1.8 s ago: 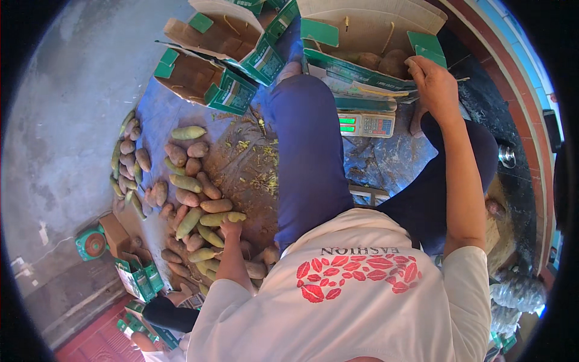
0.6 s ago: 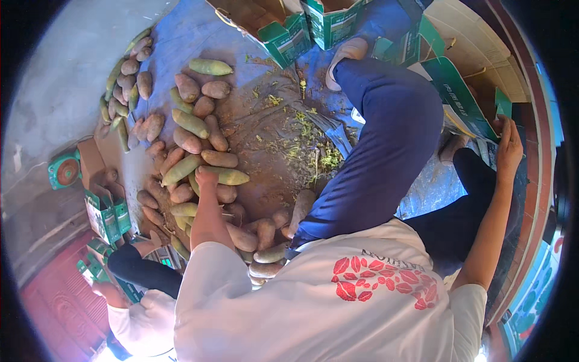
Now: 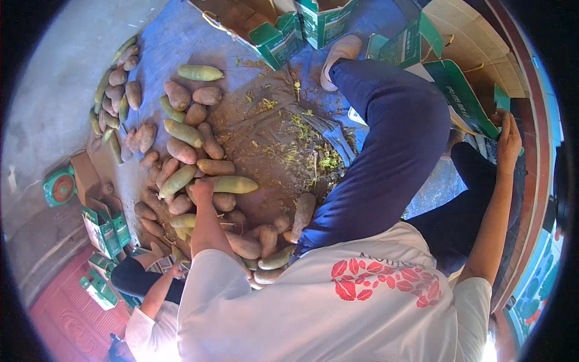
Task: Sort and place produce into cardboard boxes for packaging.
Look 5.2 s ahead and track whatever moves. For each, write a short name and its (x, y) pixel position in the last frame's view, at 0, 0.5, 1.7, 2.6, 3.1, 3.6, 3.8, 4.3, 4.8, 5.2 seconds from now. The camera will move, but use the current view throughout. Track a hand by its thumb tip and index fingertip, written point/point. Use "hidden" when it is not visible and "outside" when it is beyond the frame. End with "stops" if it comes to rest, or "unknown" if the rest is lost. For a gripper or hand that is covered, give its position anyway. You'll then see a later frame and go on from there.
large green radish: (231, 185) (251, 186) (275, 143) (263, 177) (258, 154) (247, 104) (266, 18) (454, 45) (436, 78) (436, 78)
left hand: (213, 185)/(195, 183) (247, 185)/(236, 175) (276, 160)/(264, 138) (274, 152)/(273, 136) (259, 158)/(255, 151) (226, 116)/(211, 96) (215, 53)/(182, 27) (474, 55)/(477, 26) (388, 32)/(388, 10) (296, 70)/(292, 58)
right hand: (504, 112)/(497, 107) (494, 110)/(489, 102) (491, 119)/(489, 115) (491, 119)/(490, 118) (484, 114)/(483, 118) (483, 111)/(480, 114) (484, 112)/(482, 114) (494, 118)/(493, 120) (491, 118)/(490, 119) (490, 117)/(489, 117)

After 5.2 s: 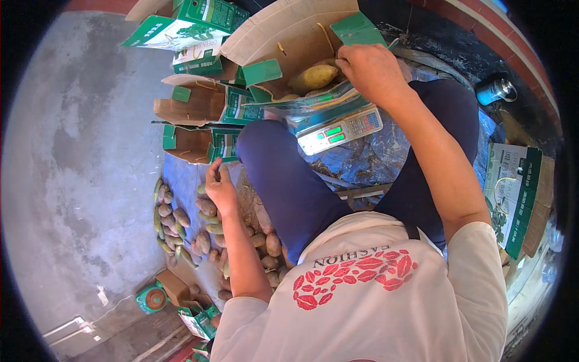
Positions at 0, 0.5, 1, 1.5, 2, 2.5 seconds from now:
left hand: (225, 167)/(221, 161) (252, 185)/(248, 182) unknown

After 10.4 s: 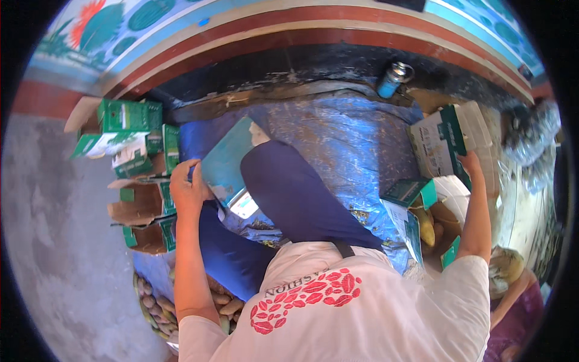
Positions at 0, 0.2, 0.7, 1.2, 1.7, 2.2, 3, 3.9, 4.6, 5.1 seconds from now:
green and white cardboard box: (451, 148) (451, 147) (385, 112) (217, 137) (214, 144) (205, 146) (198, 159) (204, 158) stops
brown sweet potato: hidden hidden hidden hidden hidden (199, 292) hidden hidden (248, 263) (252, 260)
left hand: (201, 167)/(200, 164) (184, 179)/(184, 177) (178, 185)/(180, 182) (165, 196)/(166, 194) (161, 197)/(161, 196) (168, 186)/(167, 186) (167, 193)/(167, 192) (149, 209)/(146, 207) (253, 275)/(240, 273) (262, 269)/(250, 273)
right hand: (459, 155)/(464, 152) (465, 162)/(469, 158) (420, 134)/(419, 128) (242, 139)/(241, 135) (231, 160)/(220, 158) (226, 170)/(217, 173) (220, 188)/(214, 189) (207, 196)/(201, 189) (202, 172)/(201, 164) (200, 168)/(201, 162)

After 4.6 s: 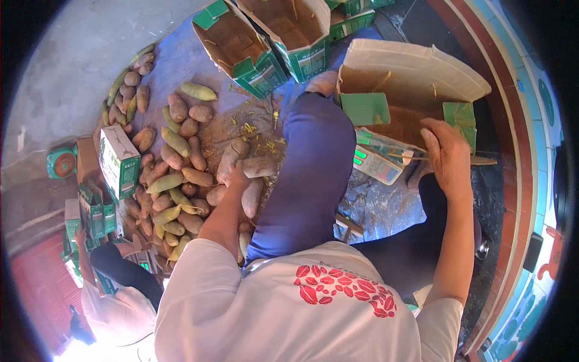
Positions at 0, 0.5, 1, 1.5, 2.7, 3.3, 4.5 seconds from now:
brown sweet potato: (259, 167) (263, 167) (265, 160) (261, 145) (400, 105) hidden (405, 115)
left hand: (247, 177)/(239, 161) (257, 181)/(244, 169) (272, 164)/(256, 159) (263, 151)/(248, 148) (405, 128)/(402, 98) (368, 86)/(370, 76) (266, 186)/(264, 176)
right hand: (426, 131)/(428, 124) (428, 126)/(428, 121) (425, 126)/(426, 121) (420, 147)/(427, 131) (419, 138)/(417, 139) (419, 137)/(420, 134) (420, 164)/(416, 155)

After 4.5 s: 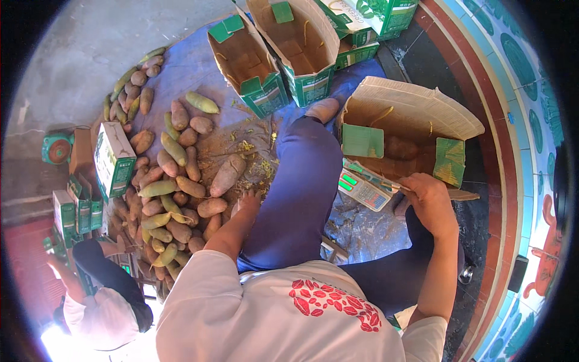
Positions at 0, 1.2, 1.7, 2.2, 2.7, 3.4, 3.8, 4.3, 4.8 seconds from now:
long reddish sweet potato: hidden (241, 212) (248, 110) (386, 137) (389, 143) stops
left hand: (260, 203)/(260, 193) (252, 208)/(238, 184) (243, 125)/(224, 107) (394, 157)/(399, 123) (392, 147)/(394, 135) (235, 151)/(232, 149) (229, 201)/(225, 201) (230, 209)/(213, 198) (233, 199)/(220, 183)
right hand: (411, 194)/(407, 185) (412, 191)/(408, 184) (406, 186)/(402, 180) (404, 182)/(399, 177) (406, 177)/(402, 173) (405, 180)/(407, 176) (404, 180)/(404, 177) (407, 197)/(405, 189) (409, 197)/(406, 187)

